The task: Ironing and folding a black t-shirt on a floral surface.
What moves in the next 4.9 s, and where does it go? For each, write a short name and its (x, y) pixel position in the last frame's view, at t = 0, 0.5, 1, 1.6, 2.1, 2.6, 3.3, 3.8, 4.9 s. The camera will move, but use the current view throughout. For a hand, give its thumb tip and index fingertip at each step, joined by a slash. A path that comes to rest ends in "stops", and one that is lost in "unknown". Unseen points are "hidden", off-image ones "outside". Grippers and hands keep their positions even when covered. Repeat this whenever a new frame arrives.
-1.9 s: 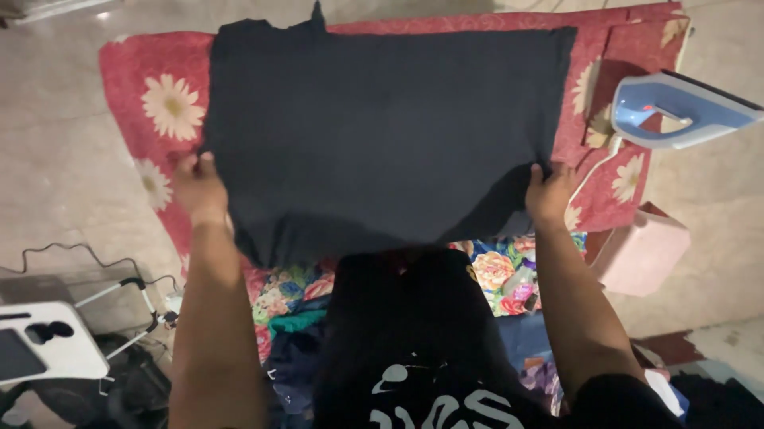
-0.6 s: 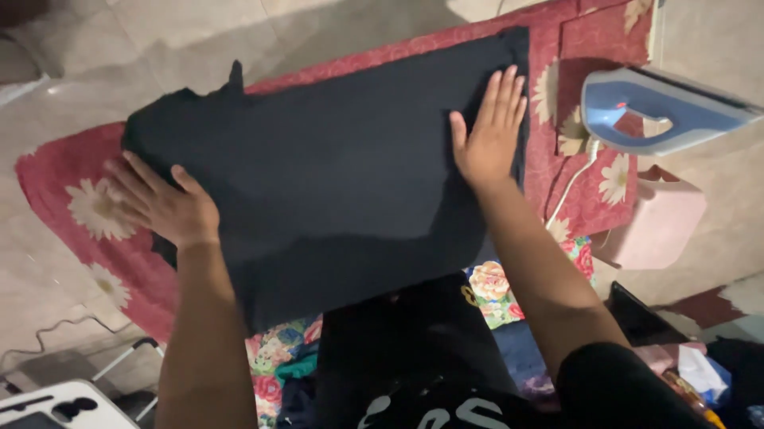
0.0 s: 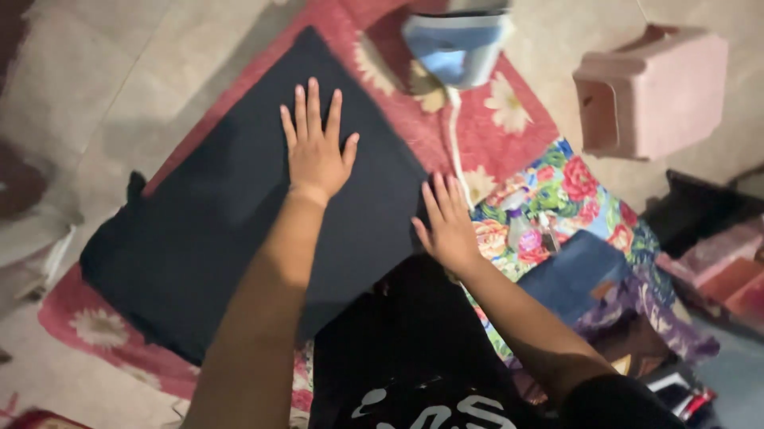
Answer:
slim clear spray bottle: (549, 232) (564, 203) (550, 193) (381, 229) (366, 211) (270, 234) (261, 272) (345, 210) (360, 219)
left hand: (355, 137)/(333, 90) (423, 147)/(391, 107) (381, 146)/(358, 112) (136, 304)/(93, 301) (138, 295)/(101, 289) (143, 300)/(107, 293) (141, 304)/(109, 293) (135, 304)/(104, 293) (122, 307)/(90, 298)
right hand: (414, 221)/(426, 183) (558, 205)/(579, 195) (547, 194)/(559, 186) (379, 188)/(369, 214) (360, 171)/(354, 201) (223, 246)/(253, 246) (218, 293)/(246, 286) (315, 207)/(338, 212) (333, 218)/(352, 223)

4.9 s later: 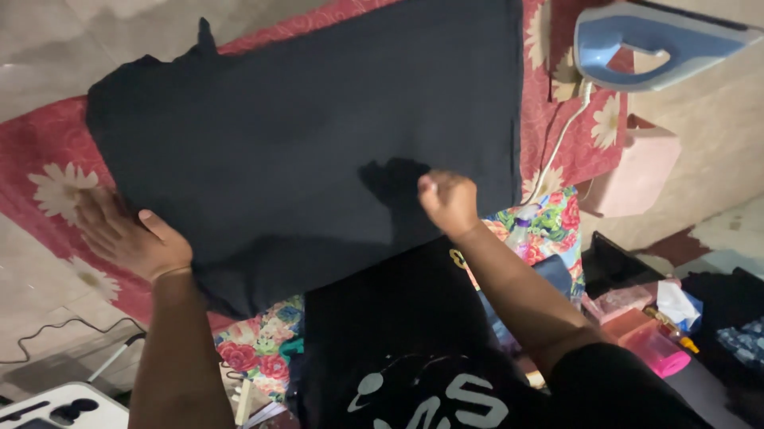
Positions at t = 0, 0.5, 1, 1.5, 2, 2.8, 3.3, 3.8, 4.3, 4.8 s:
slim clear spray bottle: (436, 191) (568, 117) (392, 180) (368, 196) (285, 220) (437, 189) (460, 201) (412, 212) (291, 238) (247, 262)
left hand: (142, 209)/(98, 187) (147, 213)/(101, 193) (154, 209)/(112, 189) (152, 209)/(118, 189) (140, 219)/(113, 195) (141, 217)/(103, 192) (132, 221)/(86, 200) (337, 210)/(338, 183) (265, 231)/(302, 207) (205, 268)/(240, 230)
right hand: (418, 181)/(428, 192) (713, 100)/(604, 92) (377, 167)/(381, 163) (342, 187)/(362, 180) (243, 222)/(265, 203) (442, 162)/(449, 156) (471, 167)/(471, 171) (471, 207)/(423, 191) (298, 242)/(287, 217) (238, 258)/(223, 247)

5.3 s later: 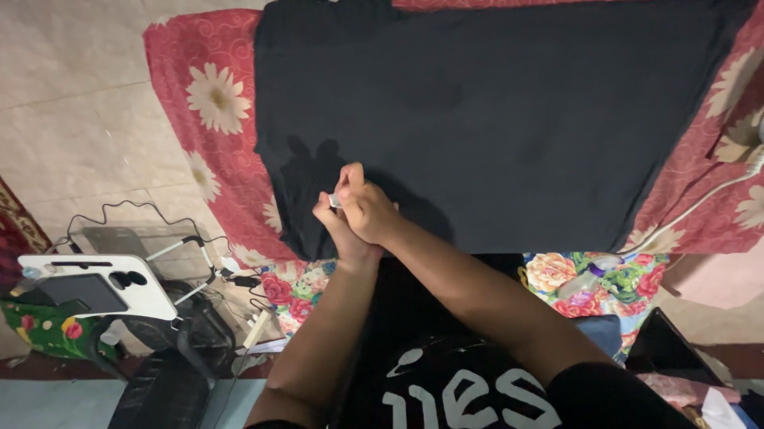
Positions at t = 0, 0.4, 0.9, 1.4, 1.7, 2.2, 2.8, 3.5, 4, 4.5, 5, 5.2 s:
blue and white iron: outside outside outside outside outside outside (683, 231) (329, 174) (284, 163) (292, 180) (290, 197) (267, 174)
slim clear spray bottle: (341, 204) (397, 202) (541, 219) (597, 295) (638, 311) (627, 309) (602, 306) hidden hidden hidden hidden hidden
left hand: (318, 195)/(356, 171) (381, 186)/(413, 179) (552, 201)/(569, 214) (580, 209)/(581, 197) (465, 137)/(440, 113) (307, 124)/(275, 110) (290, 127)/(278, 124) (274, 149)/(260, 137) (273, 149)/(254, 135) (271, 150)/(256, 138) (268, 165)/(250, 155) (286, 209)/(272, 205)
right hand: (345, 190)/(342, 180) (415, 190)/(405, 181) (596, 224)/(560, 208) (612, 291)/(615, 290) (642, 305)/(662, 306) (742, 209)/outside (689, 253)/(711, 253) (397, 155)/(415, 151) (319, 164)/(337, 144) (326, 178)/(345, 159) (321, 205)/(338, 186) (292, 185)/(307, 165)

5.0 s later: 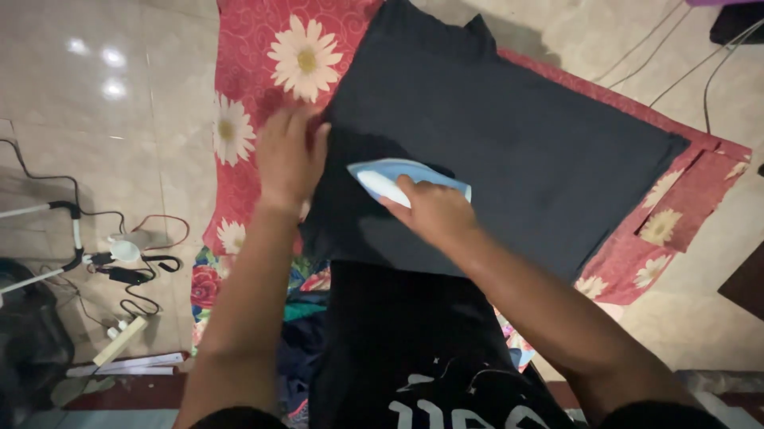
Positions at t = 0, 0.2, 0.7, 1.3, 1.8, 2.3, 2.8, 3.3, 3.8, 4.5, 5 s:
blue and white iron: (408, 185) (391, 148) (393, 177) (369, 186) (389, 179) (417, 166) (460, 93) (459, 94) (459, 162) (567, 144) (586, 136)
left hand: (333, 132)/(322, 112) (324, 189)/(306, 179) (305, 215)/(296, 211) (302, 220)/(285, 216) (301, 220)/(282, 225) (304, 221)/(291, 228) (357, 106)/(336, 85) (367, 92)/(356, 88) (362, 94)/(351, 92) (362, 98)/(353, 93) (448, 85)/(445, 39)
right hand: (382, 200)/(403, 184) (360, 166)/(383, 151) (358, 197)/(379, 180) (329, 221)/(341, 199) (352, 210)/(367, 188) (378, 180)/(399, 165) (428, 91)/(450, 69) (420, 102)/(444, 91) (418, 177)/(436, 159) (553, 125)/(570, 133) (566, 129)/(582, 128)

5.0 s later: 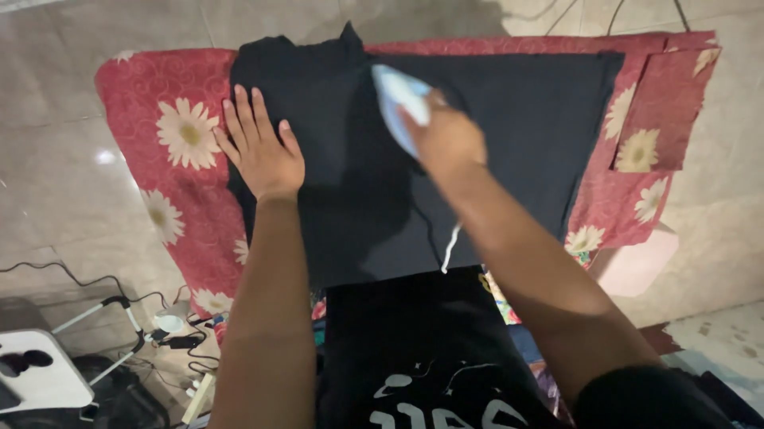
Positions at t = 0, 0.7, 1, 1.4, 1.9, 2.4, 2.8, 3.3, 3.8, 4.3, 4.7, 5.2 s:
blue and white iron: (412, 113) (505, 118) (577, 125) (557, 119) (581, 136) (594, 144) (497, 120) (433, 196) (393, 153) (511, 142) (464, 146) (507, 150)
left hand: (283, 125)/(253, 91) (288, 124)/(254, 90) (290, 125)/(257, 91) (406, 132)/(406, 98) (417, 120)/(414, 79) (386, 118)/(378, 82) (270, 141)/(255, 107) (267, 149)/(258, 116) (262, 146)/(254, 114) (261, 136)/(251, 109) (254, 132)/(246, 102) (271, 125)/(257, 93)
right hand: (403, 110)/(430, 95) (504, 106)/(530, 107) (584, 107)/(603, 116) (555, 118)/(580, 117) (588, 122)/(607, 127) (598, 137)/(617, 132) (473, 133)/(491, 116) (412, 220)/(420, 197) (366, 182)/(379, 156) (506, 147)/(526, 130) (432, 162)/(448, 145) (495, 157)/(521, 145)

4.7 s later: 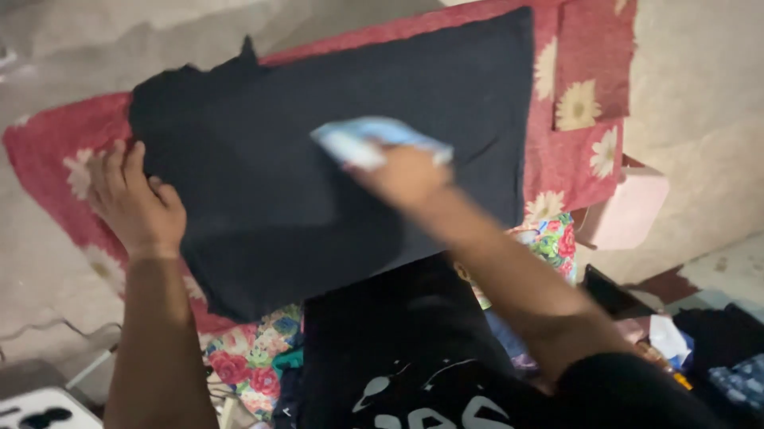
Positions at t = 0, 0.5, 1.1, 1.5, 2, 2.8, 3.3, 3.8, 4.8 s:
blue and white iron: (382, 144) (430, 136) (345, 167) (487, 101) (332, 167) (502, 92) (504, 96) (474, 57) (492, 171)
left hand: (165, 183)/(149, 156) (182, 171)/(160, 143) (210, 134)/(181, 100) (217, 135)/(190, 99) (165, 140)/(123, 115) (173, 146)/(127, 118) (176, 151)/(128, 122) (180, 155)/(133, 124) (175, 151)/(128, 125)
right hand: (350, 169)/(370, 146) (418, 148)/(446, 127) (312, 189)/(327, 163) (486, 81)/(515, 78) (297, 191)/(314, 164) (511, 62)/(538, 68) (512, 72)/(533, 80) (466, 33)/(499, 21) (472, 197)/(488, 173)

